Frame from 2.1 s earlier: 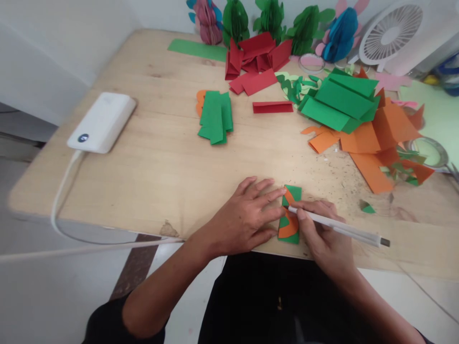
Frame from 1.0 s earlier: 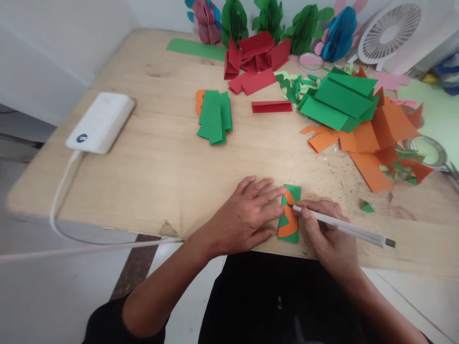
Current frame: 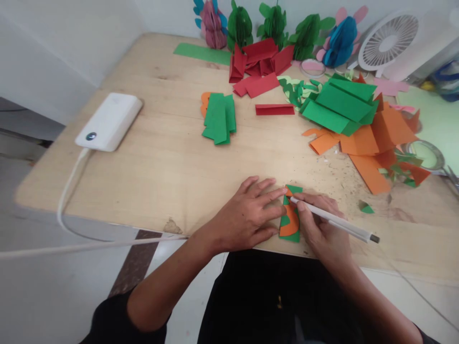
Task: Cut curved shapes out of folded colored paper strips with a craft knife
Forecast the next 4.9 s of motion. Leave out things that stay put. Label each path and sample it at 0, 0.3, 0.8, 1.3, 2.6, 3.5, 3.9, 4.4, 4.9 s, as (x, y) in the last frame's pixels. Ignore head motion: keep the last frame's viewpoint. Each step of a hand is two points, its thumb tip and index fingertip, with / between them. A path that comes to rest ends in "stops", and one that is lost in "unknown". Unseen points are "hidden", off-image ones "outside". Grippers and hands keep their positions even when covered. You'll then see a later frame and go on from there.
white pen-shaped craft knife: (334, 219) (347, 249) (325, 274) (325, 276) (334, 246) (336, 250) (340, 255) (342, 259) (350, 271)
left hand: (277, 230)/(285, 215) (277, 230)/(286, 215) (278, 231)/(287, 215) (271, 252)/(281, 234) (266, 252)/(282, 236) stops
right hand: (299, 204)/(292, 202) (308, 222)/(299, 212) (302, 239)/(292, 226) (301, 239)/(291, 226) (298, 226)/(291, 223) (301, 229)/(294, 224) (303, 232)/(298, 228) (305, 235)/(299, 233) (309, 239)/(301, 229)

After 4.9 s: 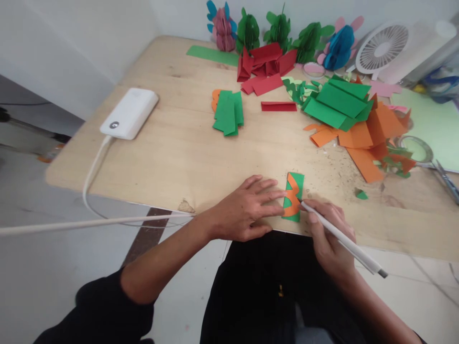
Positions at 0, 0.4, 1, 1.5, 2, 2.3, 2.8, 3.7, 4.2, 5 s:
white pen-shaped craft knife: (343, 239) (328, 240) (333, 217) (332, 218) (333, 218) (336, 217) (333, 217) (338, 215) stops
right hand: (308, 216)/(301, 207) (302, 216)/(295, 205) (298, 209)/(295, 214) (298, 208)/(294, 213) (300, 208)/(297, 214) (302, 208)/(299, 214) (300, 207)/(297, 213) (304, 206)/(299, 211) (307, 205)/(303, 213) (303, 205)/(299, 212)

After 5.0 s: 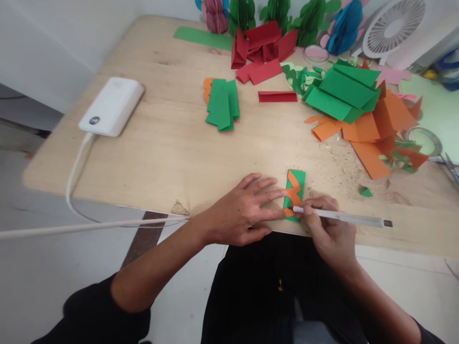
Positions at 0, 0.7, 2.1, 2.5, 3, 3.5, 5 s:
white pen-shaped craft knife: (342, 217) (347, 217) (342, 220) (350, 237) (326, 234) (327, 237) (354, 232)
orange curved paper template: (293, 194) (293, 194) (293, 194) (293, 194) (293, 194) (294, 198) (314, 197)
folded green paper strip: (294, 196) (294, 196) (294, 196) (294, 196) (294, 196) (294, 197) (303, 203)
left hand: (269, 230)/(286, 218) (269, 230)/(286, 219) (269, 230)/(287, 218) (269, 231)/(286, 219) (285, 201)/(286, 194) (287, 197)/(286, 196) (305, 204)/(307, 189)
right hand: (305, 207)/(301, 213) (309, 205)/(305, 211) (307, 207)/(303, 213) (314, 209)/(307, 198) (311, 212)/(306, 199) (315, 215)/(312, 201) (334, 206)/(329, 195)

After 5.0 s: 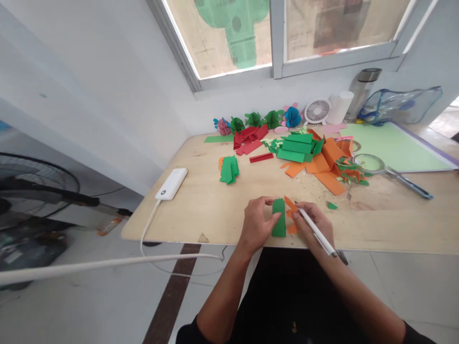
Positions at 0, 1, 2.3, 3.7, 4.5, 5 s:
white pen-shaped craft knife: (317, 231) (325, 235) (319, 231) (309, 217) (303, 229) (306, 238)
orange curved paper template: (293, 215) (299, 218) (298, 223) (290, 209) (287, 218) (287, 218)
folded green paper strip: (279, 218) (231, 170) (231, 176) stops
folded red paper strip: (261, 158) (261, 158) (262, 158) (285, 209) (286, 218) (286, 217)
left hand: (280, 218)/(279, 207) (239, 181)/(243, 181) (260, 158)/(255, 153) (280, 221)/(284, 213) (281, 229)/(284, 220) (280, 227)/(284, 221)
right hand: (295, 214)/(296, 208) (302, 216)/(303, 212) (303, 218)/(301, 215) (293, 204)/(293, 202) (290, 212)/(289, 210) (295, 223)/(287, 217)

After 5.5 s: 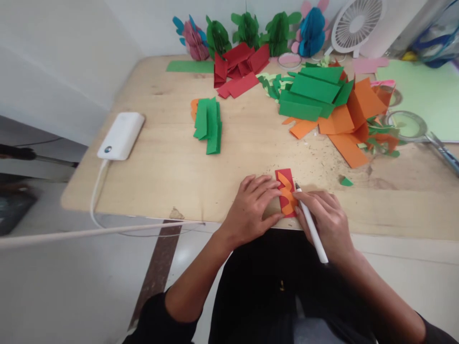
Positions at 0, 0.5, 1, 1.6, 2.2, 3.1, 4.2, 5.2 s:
white pen-shaped craft knife: (312, 226) (310, 226) (307, 227) (304, 222) (303, 217) (297, 216) (297, 209) (294, 213)
right hand: (298, 207)/(291, 197) (297, 208)/(290, 197) (295, 209)/(289, 197) (292, 207)/(285, 192) (292, 201)/(288, 188) (288, 199)/(280, 185) (289, 194)/(285, 180) (290, 198)/(281, 181)

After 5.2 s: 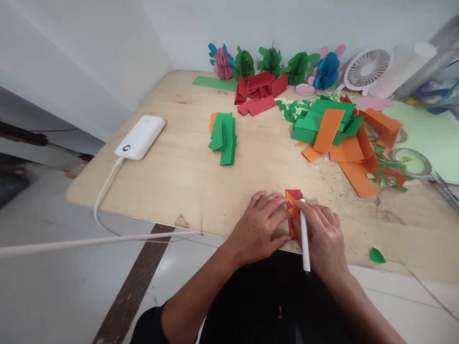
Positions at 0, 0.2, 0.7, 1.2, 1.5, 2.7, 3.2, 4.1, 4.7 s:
white pen-shaped craft knife: (304, 236) (304, 236) (305, 236) (313, 242) (312, 242) (316, 246) (315, 248) (312, 248) (309, 248)
left hand: (293, 238)/(293, 216) (292, 238)/(292, 217) (293, 239)/(292, 216) (292, 238)/(292, 217) (291, 236)/(294, 211) (283, 228)/(291, 218) stops
right hand: (300, 220)/(293, 201) (300, 219)/(293, 202) (299, 220)/(292, 202) (305, 225)/(294, 210) (306, 224)/(294, 210) (306, 225)/(298, 214) (304, 227)/(296, 216) (303, 227)/(292, 215) (304, 226)/(292, 217)

